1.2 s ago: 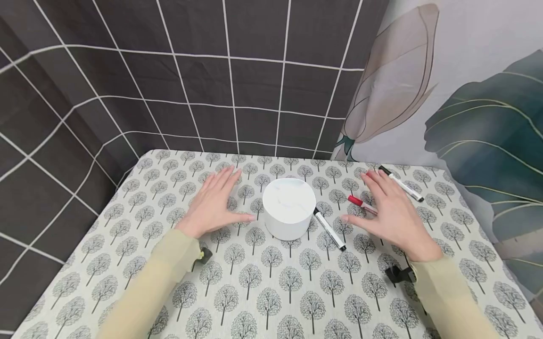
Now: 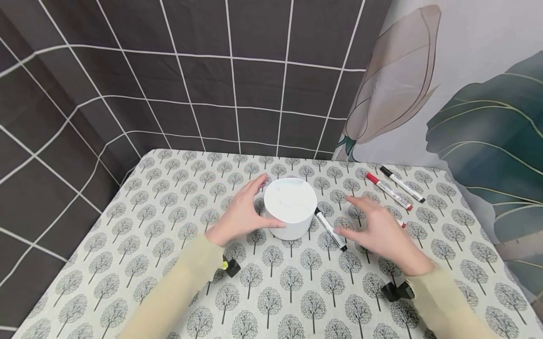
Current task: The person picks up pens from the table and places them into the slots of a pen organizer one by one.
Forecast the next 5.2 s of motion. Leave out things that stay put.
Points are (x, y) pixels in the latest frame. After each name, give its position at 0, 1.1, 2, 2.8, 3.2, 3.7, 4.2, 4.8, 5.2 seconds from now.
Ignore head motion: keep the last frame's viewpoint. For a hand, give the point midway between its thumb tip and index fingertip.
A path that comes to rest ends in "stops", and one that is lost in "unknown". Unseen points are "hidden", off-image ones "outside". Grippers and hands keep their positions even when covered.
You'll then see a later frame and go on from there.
black-capped white marker: (331, 230) (329, 228) (334, 220) (343, 193) (349, 180) (346, 179) (344, 174) (317, 183) (311, 196)
right hand: (345, 213) (334, 231) (339, 225) (357, 202) (362, 189) (362, 179) (360, 170) (326, 172) (323, 172)

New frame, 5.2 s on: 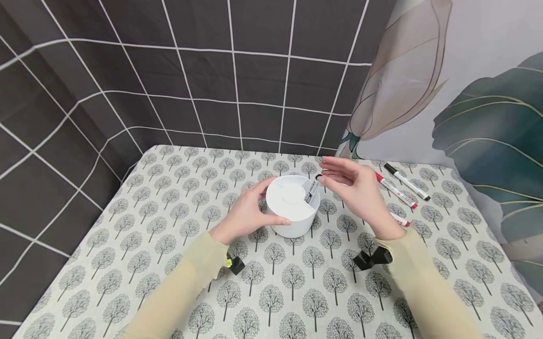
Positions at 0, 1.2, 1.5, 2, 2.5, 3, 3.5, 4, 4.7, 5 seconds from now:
black-capped white marker: (407, 182) (407, 182) (407, 182) (407, 182) (407, 182) (410, 181) (412, 179) (412, 167) (396, 159) (382, 149)
right hand: (326, 169) (380, 175) (401, 182) (427, 187) (425, 189) (427, 190) (429, 186) (436, 172) (426, 156) (416, 143)

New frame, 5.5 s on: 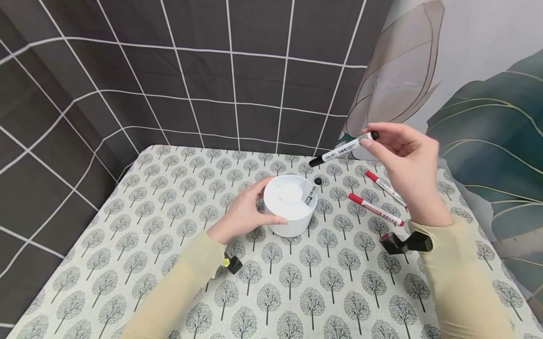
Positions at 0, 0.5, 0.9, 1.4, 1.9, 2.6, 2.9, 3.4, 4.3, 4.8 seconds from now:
black-capped white marker: (343, 150) (321, 167) (320, 165) (277, 180) stops
red-capped white marker: (377, 209) (377, 209) (377, 209) (377, 209) (377, 209) (377, 209) (377, 209) (377, 209) (377, 206) (379, 190)
right hand: (373, 133) (337, 144) (332, 143) (319, 158) (334, 163) (380, 174) (392, 182) (395, 204) (401, 216) (408, 187)

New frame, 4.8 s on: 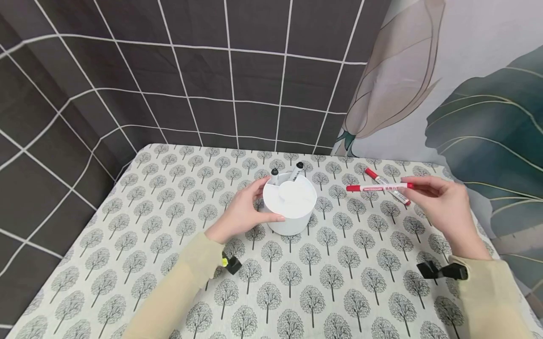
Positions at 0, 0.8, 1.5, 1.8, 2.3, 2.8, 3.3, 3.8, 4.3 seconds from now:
red-capped white marker: (379, 187) (346, 159) (308, 179) (303, 180) stops
right hand: (408, 184) (372, 141) (317, 163) (321, 160) (351, 161) (382, 182) (415, 191) (410, 199) (414, 196)

